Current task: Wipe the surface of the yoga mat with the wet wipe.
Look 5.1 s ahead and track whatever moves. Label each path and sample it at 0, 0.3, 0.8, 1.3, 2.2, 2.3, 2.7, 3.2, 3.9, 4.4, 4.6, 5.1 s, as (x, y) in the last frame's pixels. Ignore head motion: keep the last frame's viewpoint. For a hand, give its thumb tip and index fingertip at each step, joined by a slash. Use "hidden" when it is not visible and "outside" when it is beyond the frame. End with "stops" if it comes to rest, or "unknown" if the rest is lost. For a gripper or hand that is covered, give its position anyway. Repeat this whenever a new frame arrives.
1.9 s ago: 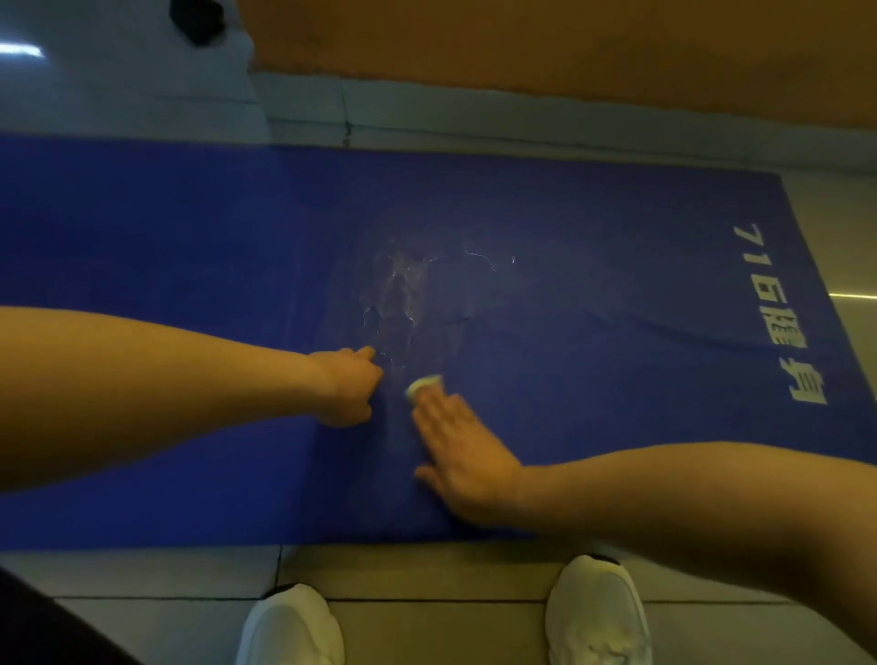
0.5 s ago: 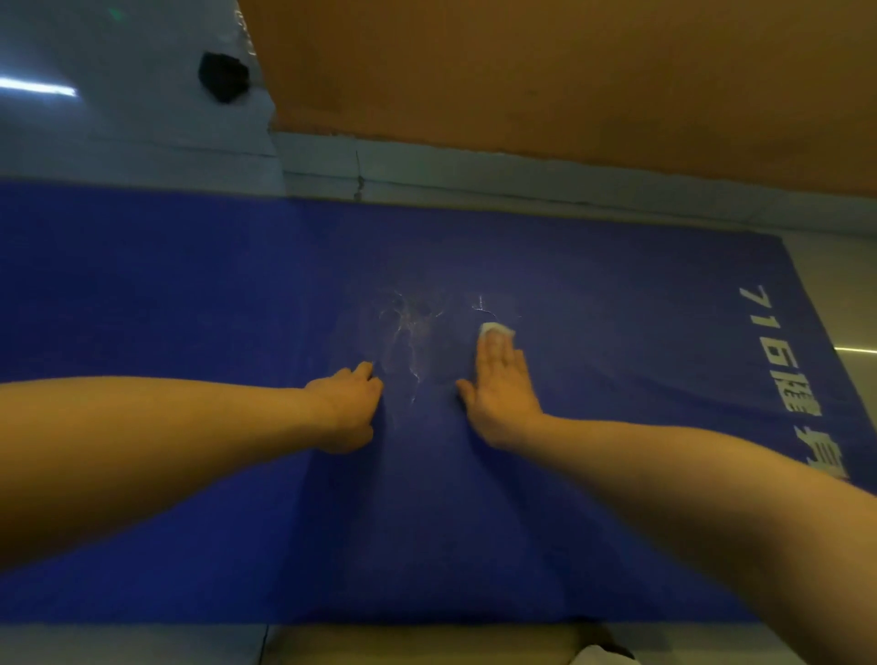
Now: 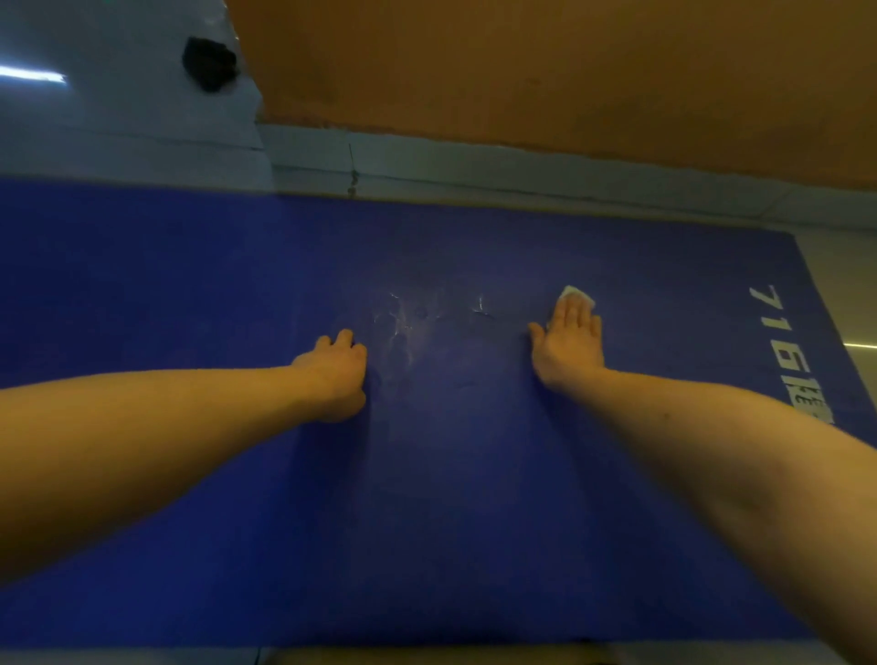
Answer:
white wet wipe: (577, 299) (429, 316) (534, 259) (509, 234) (493, 206) (459, 204) (394, 236) (418, 244) (499, 210) (511, 223) (540, 233) (502, 242)
left hand: (355, 387)/(353, 355) (356, 351)/(348, 321) (372, 330)/(350, 302) (380, 319)/(361, 273) (381, 325)/(364, 275) (380, 325)/(364, 274) (381, 325)/(365, 274) (382, 326)/(365, 272) (381, 324)/(364, 269) (382, 324)/(366, 269) (382, 323)/(366, 268) (373, 320)/(358, 276)
right hand: (533, 327)/(571, 301) (406, 368)/(424, 317) (489, 289)/(525, 261) (484, 267)/(507, 234) (459, 228)/(488, 207) (424, 233)/(448, 211) (404, 224)/(411, 202) (384, 271)/(408, 244) (483, 235)/(494, 225) (500, 256)/(510, 235) (513, 263)/(528, 247) (495, 276)/(503, 241)

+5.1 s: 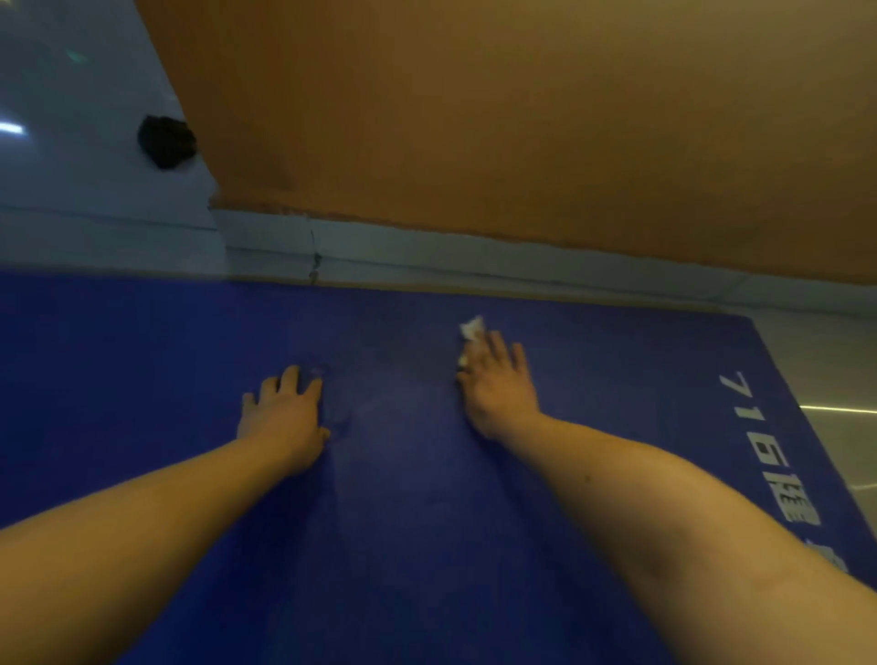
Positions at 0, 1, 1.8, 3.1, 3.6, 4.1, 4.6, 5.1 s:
white wet wipe: (471, 335) (469, 399) (347, 506) (475, 446) (374, 558) (399, 604) hidden hidden
left hand: (330, 425)/(316, 373) (275, 493)/(275, 450) (196, 595)/(231, 534) (252, 636)/(278, 496) (244, 629)/(277, 491) (375, 551)/(378, 530) unknown
right hand: (465, 371)/(473, 333) (432, 449)/(466, 404) (321, 598)/(346, 507) (451, 504)/(476, 460) (389, 568)/(376, 543) (409, 619)/(398, 620) unknown

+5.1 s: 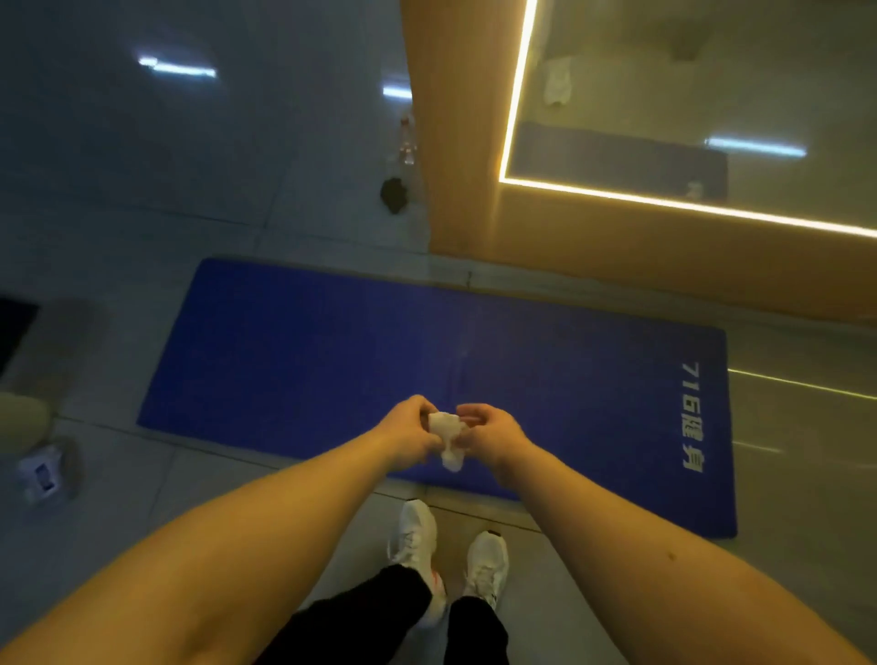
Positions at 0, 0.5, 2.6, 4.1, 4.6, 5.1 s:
white wet wipe: (448, 436) (409, 446) (511, 471) hidden (406, 438) (422, 419)
blue yoga mat: (441, 381) (441, 381) (413, 365) hidden (380, 362) (380, 362)
left hand: (441, 449)/(439, 424) (398, 448)/(405, 441) (363, 456)/(354, 425) unknown
right hand: (450, 440)/(455, 417) (410, 451)/(412, 452) (499, 471)/(514, 461) unknown

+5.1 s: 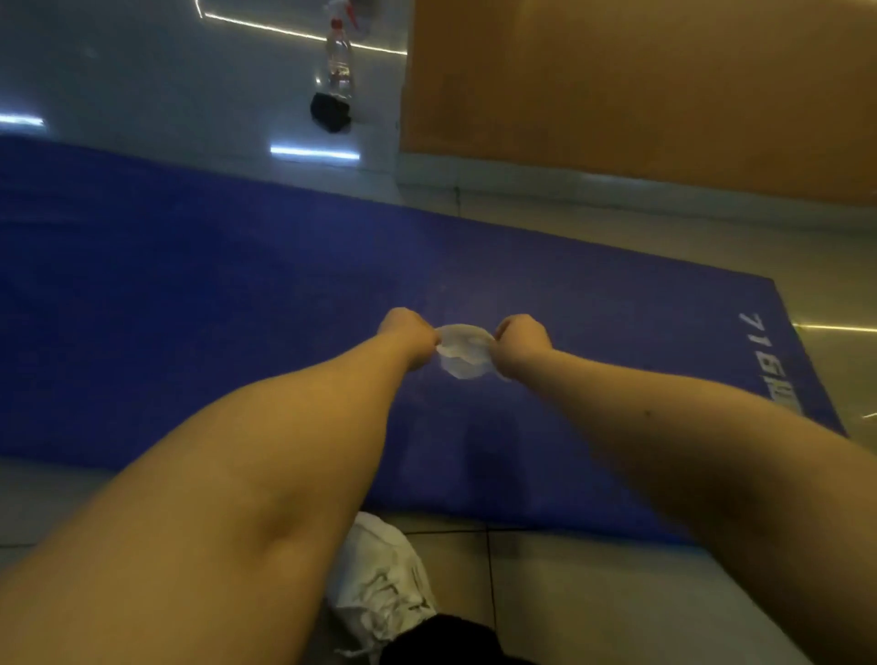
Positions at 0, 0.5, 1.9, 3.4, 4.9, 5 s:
white wet wipe: (465, 351) (466, 349) (424, 218) (385, 290) (439, 294) (493, 293)
left hand: (437, 336)/(427, 343) (399, 364)/(385, 315) (391, 348)/(373, 290) (387, 295)/(385, 301) (364, 383)/(358, 336) (364, 384)/(358, 337)
right hand: (497, 348)/(499, 345) (426, 365)/(448, 340) (409, 235)/(424, 218) (385, 308)/(394, 291) (415, 319)/(435, 295) (457, 308)/(488, 293)

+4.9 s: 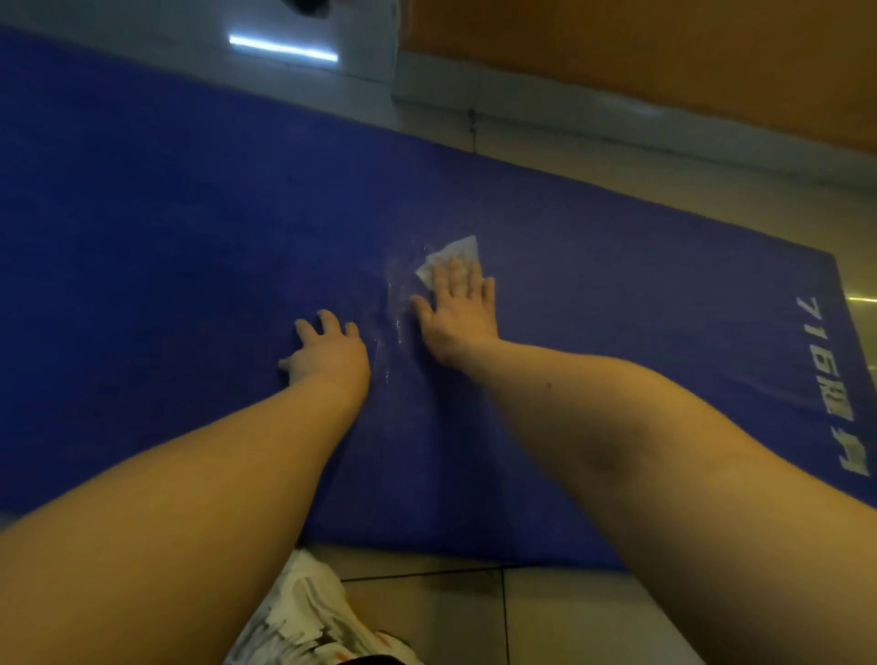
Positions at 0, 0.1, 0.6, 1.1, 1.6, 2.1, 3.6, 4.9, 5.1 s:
white wet wipe: (451, 263) (519, 264) (411, 264) (471, 257) (494, 259) (349, 279) (496, 326) (383, 314) (476, 292)
left hand: (352, 380)/(344, 317) (351, 382)/(344, 317) (352, 382)/(342, 320) (358, 395)/(341, 325) (363, 393)/(350, 315) (226, 378)/(268, 344) (267, 456)/(290, 349) stops
right hand: (418, 297)/(445, 263) (473, 283)/(512, 262) (376, 303)/(407, 267) (425, 280)/(467, 255) (462, 282)/(494, 258) (312, 318)/(343, 272) (450, 349)/(500, 323) (356, 358)/(386, 308) (432, 313)/(473, 283)

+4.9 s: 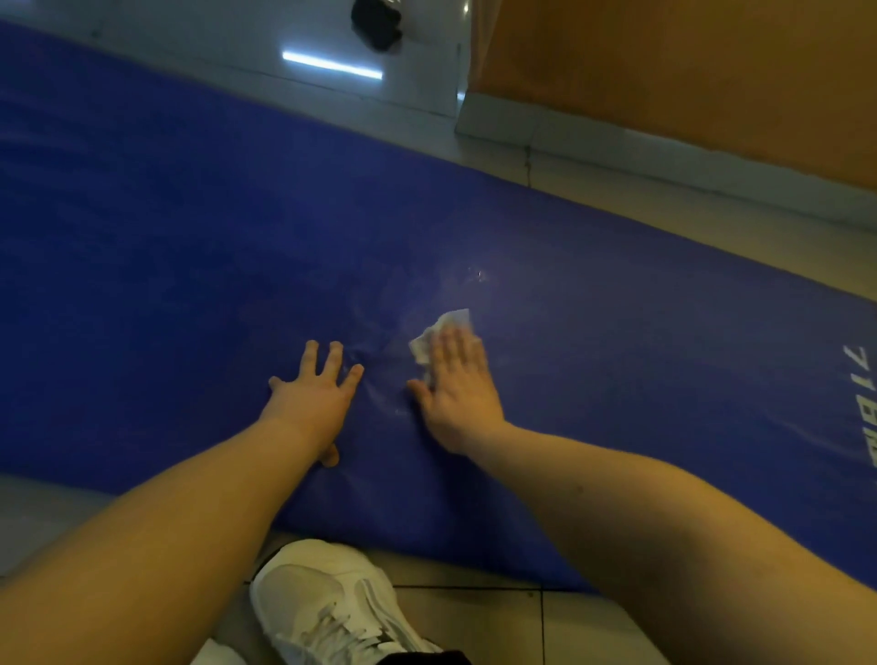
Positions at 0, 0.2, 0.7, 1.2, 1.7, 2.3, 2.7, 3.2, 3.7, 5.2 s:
white wet wipe: (441, 336) (529, 321) (441, 345) (425, 357) (434, 353) (425, 358) (444, 381) (455, 374) (485, 282) (453, 263)
left hand: (330, 458)/(356, 361) (329, 459)/(355, 361) (334, 449)/(354, 361) (417, 356)/(414, 356) (412, 335)/(407, 344) (408, 349)/(418, 347) (428, 373)/(421, 360) (454, 353)/(464, 337) (363, 386)/(354, 339) (355, 387)/(349, 332)
right hand: (415, 376)/(443, 330) (485, 338)/(525, 312) (465, 355)/(448, 348) (422, 370)/(419, 363) (443, 357)/(438, 355) (449, 382)/(439, 372) (476, 369)/(459, 350) (461, 343)/(446, 343) (433, 301)/(468, 277) (407, 287)/(445, 258)

